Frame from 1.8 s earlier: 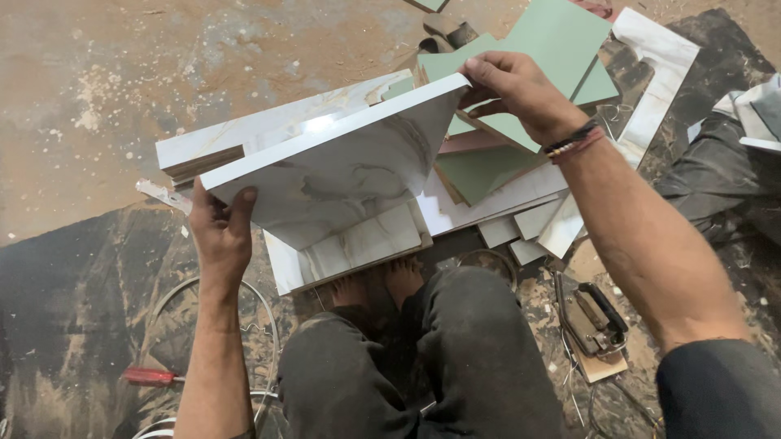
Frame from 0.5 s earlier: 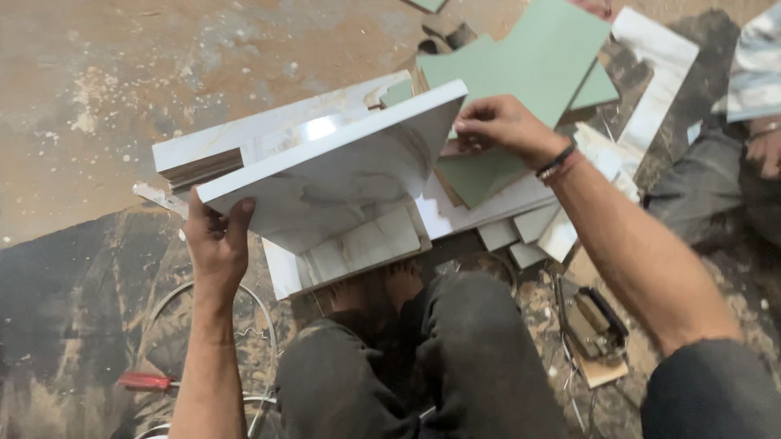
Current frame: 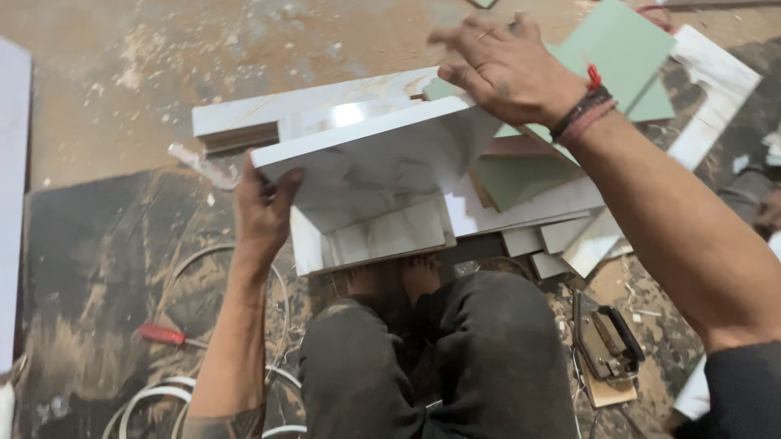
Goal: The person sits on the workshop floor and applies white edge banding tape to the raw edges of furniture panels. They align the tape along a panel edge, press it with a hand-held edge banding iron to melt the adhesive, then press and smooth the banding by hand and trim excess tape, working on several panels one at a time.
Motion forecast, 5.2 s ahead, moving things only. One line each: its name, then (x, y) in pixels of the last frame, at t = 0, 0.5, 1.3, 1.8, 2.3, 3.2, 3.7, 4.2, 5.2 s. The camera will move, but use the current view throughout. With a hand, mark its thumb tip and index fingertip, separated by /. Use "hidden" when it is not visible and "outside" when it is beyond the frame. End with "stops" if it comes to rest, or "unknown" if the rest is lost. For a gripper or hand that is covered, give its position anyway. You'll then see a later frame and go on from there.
white marble-pattern panel: (372, 161) (423, 162) (592, 250) (724, 361) outside (620, 324) (620, 324) (620, 324) hidden
white marble-pattern panel: (372, 235) (372, 235) (372, 235) (372, 235) (372, 235) (372, 235) (372, 235) (331, 188) (422, 187)
white edge banding tape: (207, 251) (207, 251) (207, 251) (207, 251) (207, 251) (207, 251) (207, 251) (251, 247) (407, 152)
left hand: (296, 170)/(280, 145) (284, 191)/(288, 190) (467, 286)/(504, 267) (479, 319)/(519, 297) (379, 244)/(397, 221) (353, 251)/(354, 233) (287, 281)/(278, 271) (300, 298)/(289, 289) (354, 187)/(349, 150)
right hand: (444, 73)/(434, 38) (255, 202)/(226, 129) (601, 277)/(543, 256) (703, 434)/(677, 404) (767, 430)/(745, 415) (562, 279)/(564, 271) (421, 257)/(400, 221) (427, 252)/(407, 236) (497, 158)/(474, 128)

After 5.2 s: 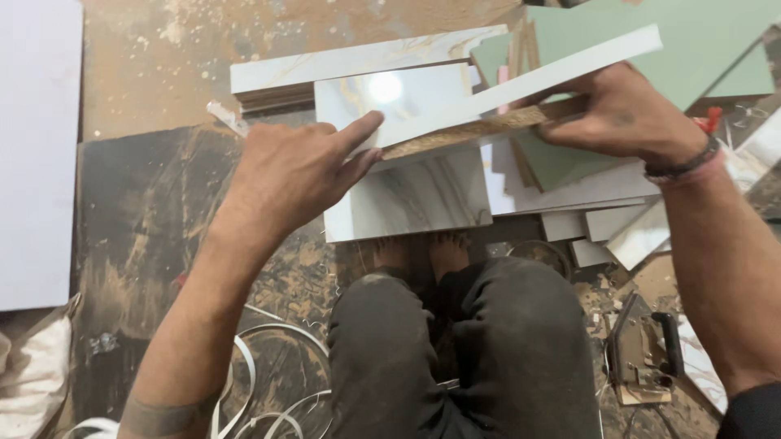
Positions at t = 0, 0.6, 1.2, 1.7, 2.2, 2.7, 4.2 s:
white marble-pattern panel: (445, 149) (424, 125) (421, 123) (418, 132) (450, 136) (452, 140) (429, 152)
white edge banding tape: (439, 118) (414, 87) (418, 93) (405, 76) (337, 99) (343, 103) (311, 107)
metal iron with black handle: (643, 354) (643, 354) (643, 354) (643, 354) (643, 354) (644, 348) (592, 62)
left hand: (377, 154)/(375, 113) (327, 123)/(321, 100) (328, 127)/(319, 111) (340, 111)/(343, 68) (503, 75)/(503, 65) (509, 76)/(499, 70) (485, 78)/(475, 72)
right hand: (543, 132)/(520, 95) (551, 75)/(555, 43) (565, 67)/(560, 43) (553, 61)/(550, 37) (561, 60)/(556, 33) (649, 292)/(665, 296) outside

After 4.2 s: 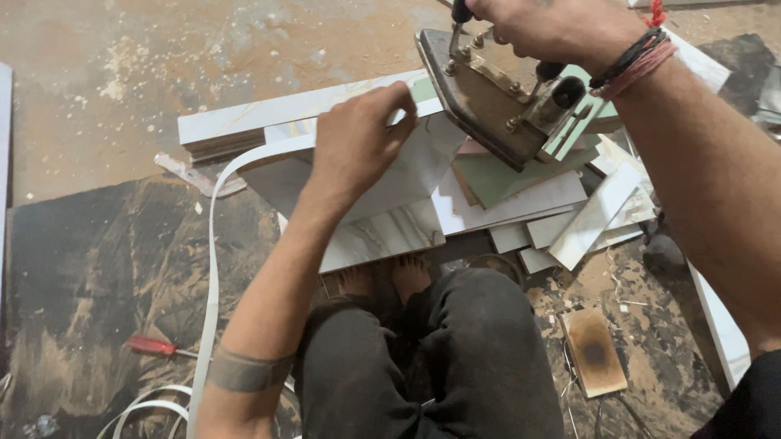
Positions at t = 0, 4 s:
white marble-pattern panel: (378, 183) (361, 197)
white edge banding tape: (262, 151) (153, 309)
metal iron with black handle: (500, 98) (202, 170)
left hand: (415, 116)/(406, 112) (269, 184)/(249, 161)
right hand: (474, 3)/(486, 18) (253, 59)/(242, 54)

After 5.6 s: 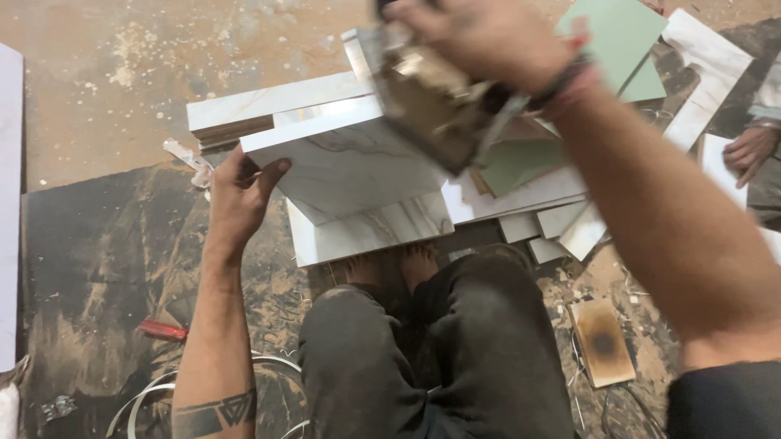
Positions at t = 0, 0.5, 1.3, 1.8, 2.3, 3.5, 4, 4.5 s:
white marble-pattern panel: (354, 165) (365, 161) (385, 155) (363, 159) (381, 144) (350, 170) (384, 168) (375, 163)
white edge banding tape: (305, 128) (325, 124) (359, 117) (329, 121) (364, 95) (341, 137) (384, 132) (358, 126)
metal iron with black handle: (433, 98) (605, 242) (598, 320) stops
right hand: (414, 16)/(418, 19) (594, 213)/(592, 212) (510, 158)/(525, 137) (407, 110)/(418, 94) (444, 128)/(454, 91) (454, 149)/(458, 114) (452, 155)/(458, 123) (513, 100)/(488, 94)

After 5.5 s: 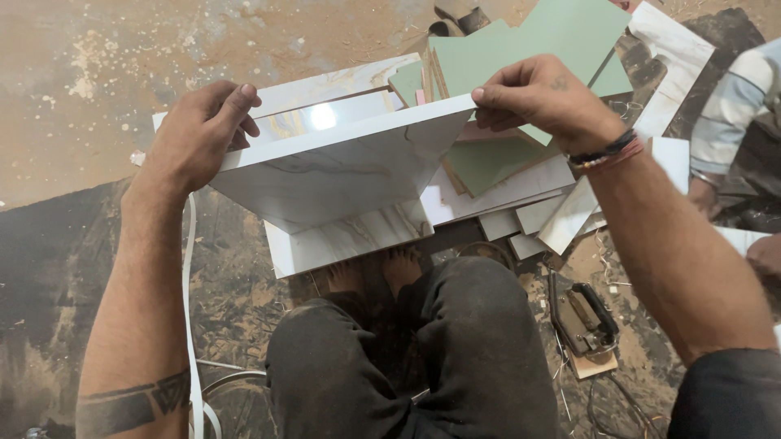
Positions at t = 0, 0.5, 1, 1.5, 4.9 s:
white marble-pattern panel: (348, 173) (341, 176) (347, 172) (351, 173) outside
left hand: (247, 89)/(252, 108) (242, 89)/(251, 107) (248, 93)/(257, 109) (252, 93)/(263, 114) (293, 242)/(291, 224)
right hand: (479, 92)/(478, 104) (472, 97)/(487, 96) (481, 96)/(474, 106) (466, 116)/(460, 130) (690, 387)/(683, 385)

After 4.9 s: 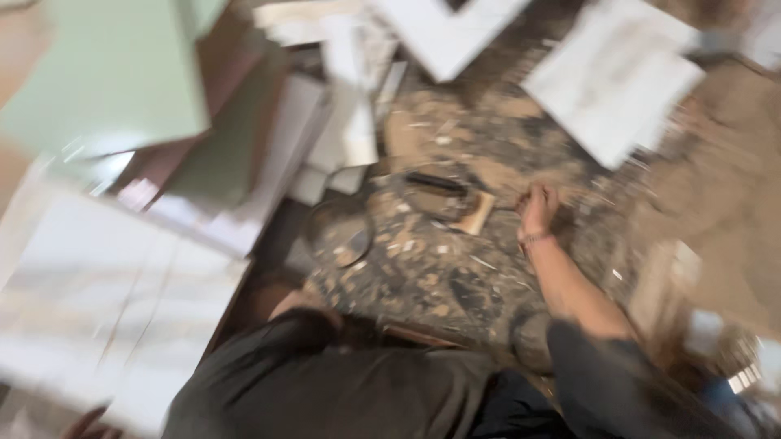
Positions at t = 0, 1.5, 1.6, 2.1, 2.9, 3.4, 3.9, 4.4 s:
white marble-pattern panel: (110, 305) (80, 339) (90, 346) (71, 324) (0, 336) (20, 321) (15, 335) (42, 343)
left hand: (125, 413)/(112, 396) outside outside outside outside outside outside outside
right hand: (535, 174)/(532, 175) (222, 307)/(179, 321) (201, 285)/(166, 296) (92, 232)/(45, 236) outside (8, 213)/outside (23, 201)/outside (29, 170)/(1, 161)

